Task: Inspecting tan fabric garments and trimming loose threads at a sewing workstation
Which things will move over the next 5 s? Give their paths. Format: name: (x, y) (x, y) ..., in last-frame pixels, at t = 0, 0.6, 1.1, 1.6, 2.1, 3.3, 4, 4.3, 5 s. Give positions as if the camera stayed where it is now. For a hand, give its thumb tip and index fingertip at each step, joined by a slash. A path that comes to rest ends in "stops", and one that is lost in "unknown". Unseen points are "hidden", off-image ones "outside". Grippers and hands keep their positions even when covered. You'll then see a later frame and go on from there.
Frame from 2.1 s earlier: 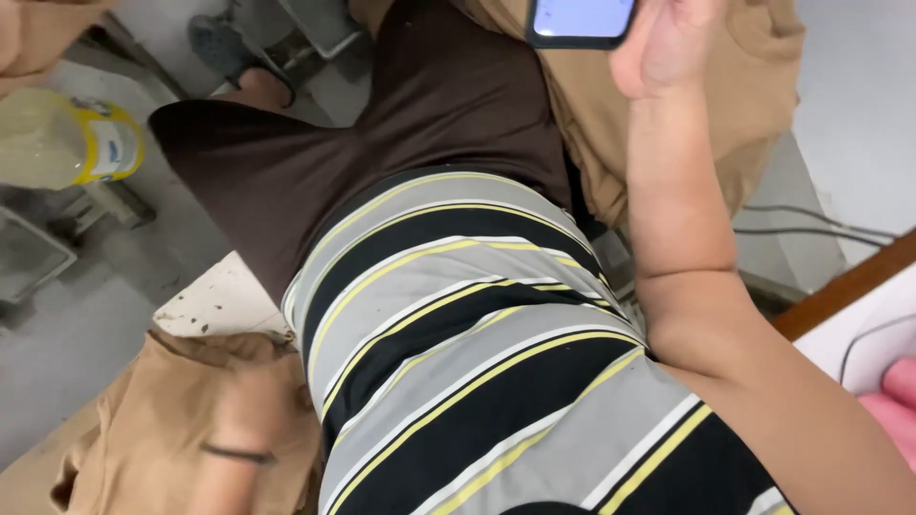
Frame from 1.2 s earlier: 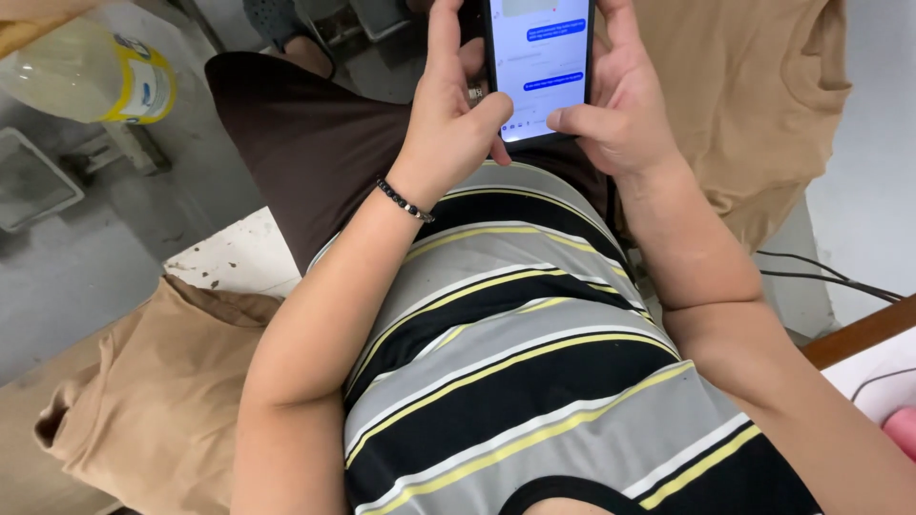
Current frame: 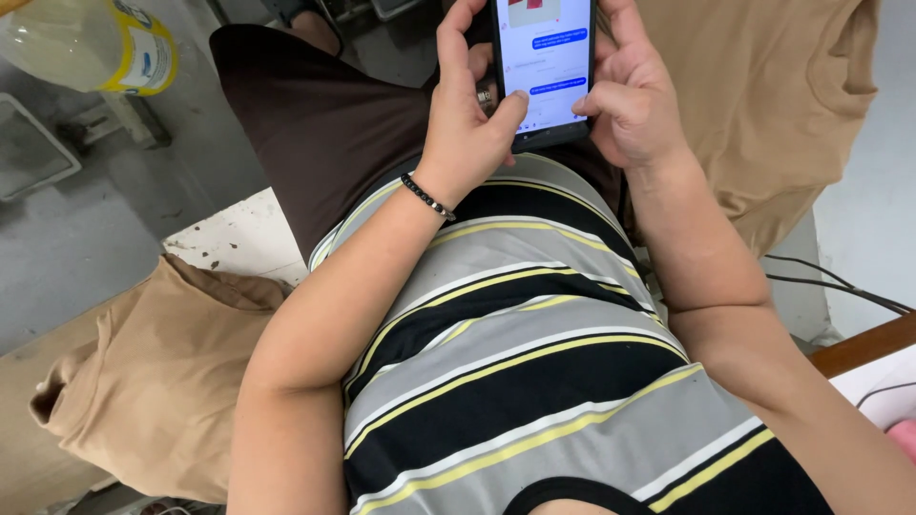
left hand: (516, 98)/(481, 3) (515, 108)/(484, 3) (513, 99)/(480, 3) (506, 101)/(474, 3) stops
right hand: (577, 107)/outside (563, 92)/outside (550, 108)/outside (554, 104)/outside (564, 91)/outside (558, 96)/outside (540, 121)/outside (556, 102)/outside (564, 118)/outside

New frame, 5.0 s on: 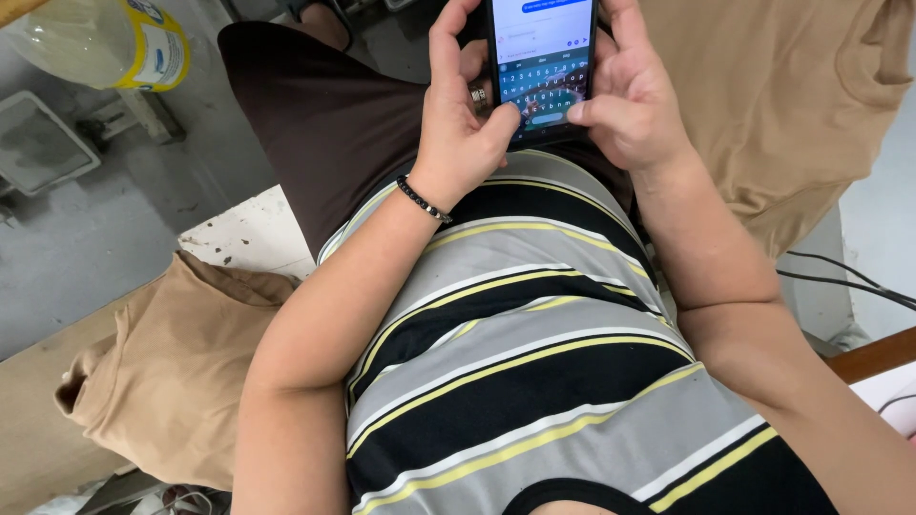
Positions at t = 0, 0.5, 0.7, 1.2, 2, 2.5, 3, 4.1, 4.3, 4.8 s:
left hand: (508, 105)/(477, 5) (506, 105)/(479, 4) (505, 106)/(479, 4) (505, 107)/(478, 5) (507, 102)/(480, 2) (507, 95)/outside (509, 92)/(476, 5) (505, 76)/(473, 3) (513, 83)/(472, 7) (513, 104)/(476, 8)
right hand: (573, 116)/outside (582, 109)/outside (586, 112)/outside (583, 109)/outside (584, 108)/outside (584, 110)/outside (576, 116)/outside (585, 109)/outside (577, 109)/outside (535, 91)/outside

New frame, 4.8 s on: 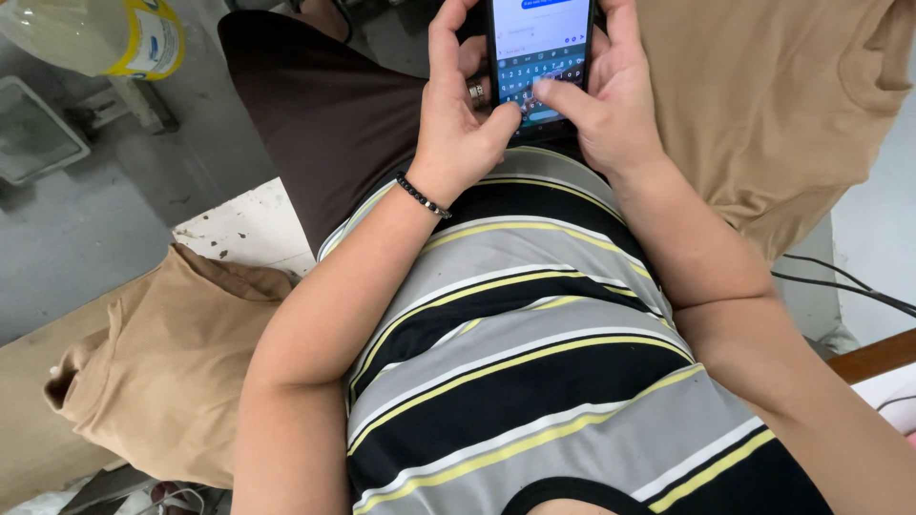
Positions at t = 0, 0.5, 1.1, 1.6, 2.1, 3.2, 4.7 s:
right hand: (535, 87)/outside (542, 87)/outside (558, 81)/outside (555, 110)/outside (535, 91)/outside (542, 95)/outside (547, 104)/outside

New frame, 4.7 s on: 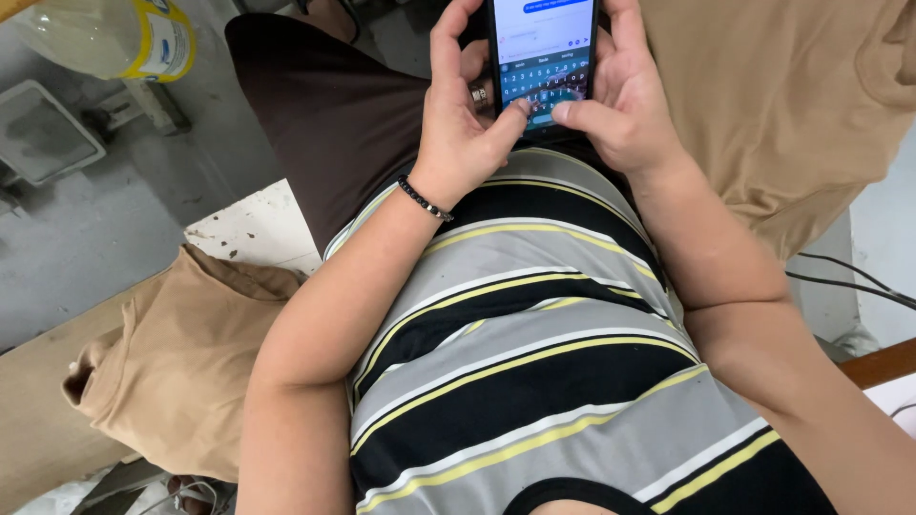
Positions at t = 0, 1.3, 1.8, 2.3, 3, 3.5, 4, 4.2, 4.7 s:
right hand: (550, 105)/outside (550, 118)/outside (566, 114)/outside (573, 94)/outside (567, 104)/outside (580, 106)/outside (553, 82)/outside (560, 94)/outside (566, 109)/outside

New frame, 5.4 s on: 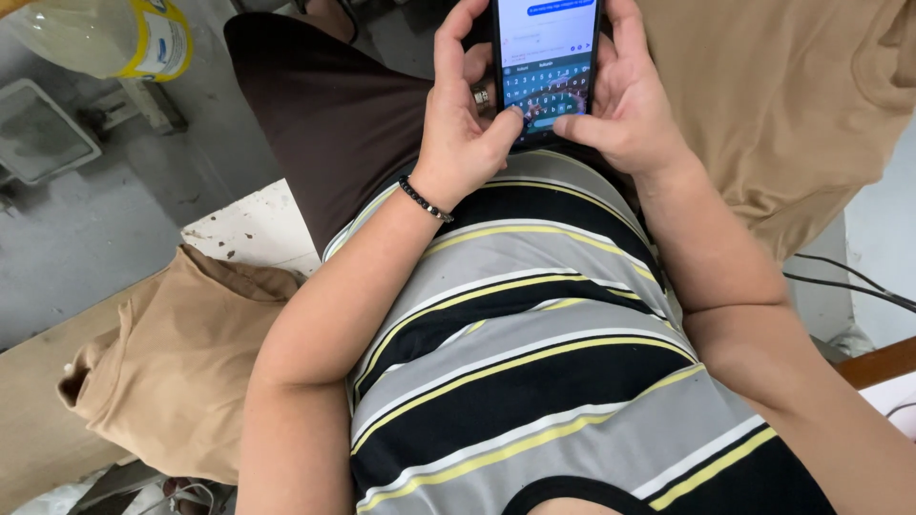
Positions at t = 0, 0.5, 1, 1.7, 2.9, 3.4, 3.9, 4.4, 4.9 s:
right hand: (554, 118)/outside (569, 89)/outside (557, 114)/outside (563, 106)/outside (552, 106)/outside (576, 93)/outside (548, 107)/outside (564, 106)/outside (560, 96)/outside

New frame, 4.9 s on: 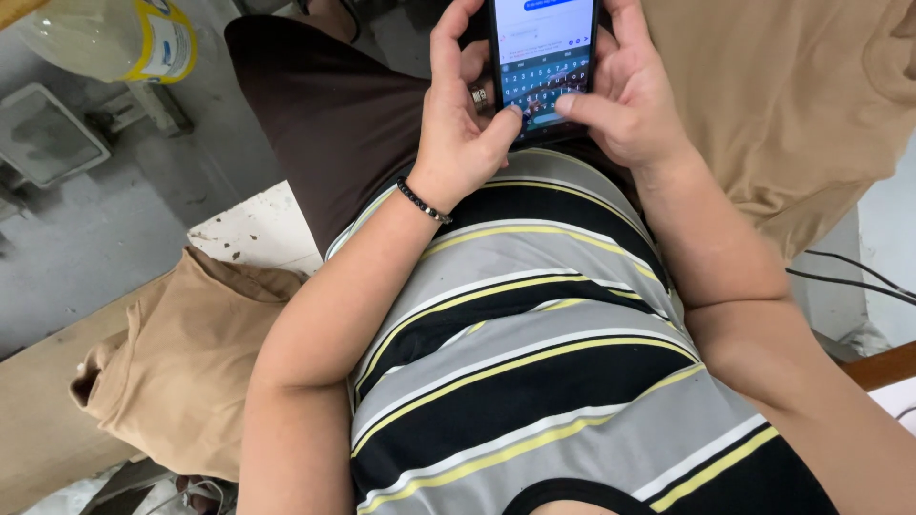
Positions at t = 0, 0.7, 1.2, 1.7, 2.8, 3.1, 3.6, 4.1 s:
black smartphone: (542, 60) (539, 52) outside outside outside outside outside outside
left hand: (511, 108)/(479, 5) (513, 80)/outside (373, 86)/(332, 37) (341, 105)/(324, 78) (316, 86)/(311, 78) (317, 88)/(313, 82) (317, 87)/(314, 79) (317, 88)/(315, 87)
right hand: (558, 95)/outside (583, 94)/outside unknown

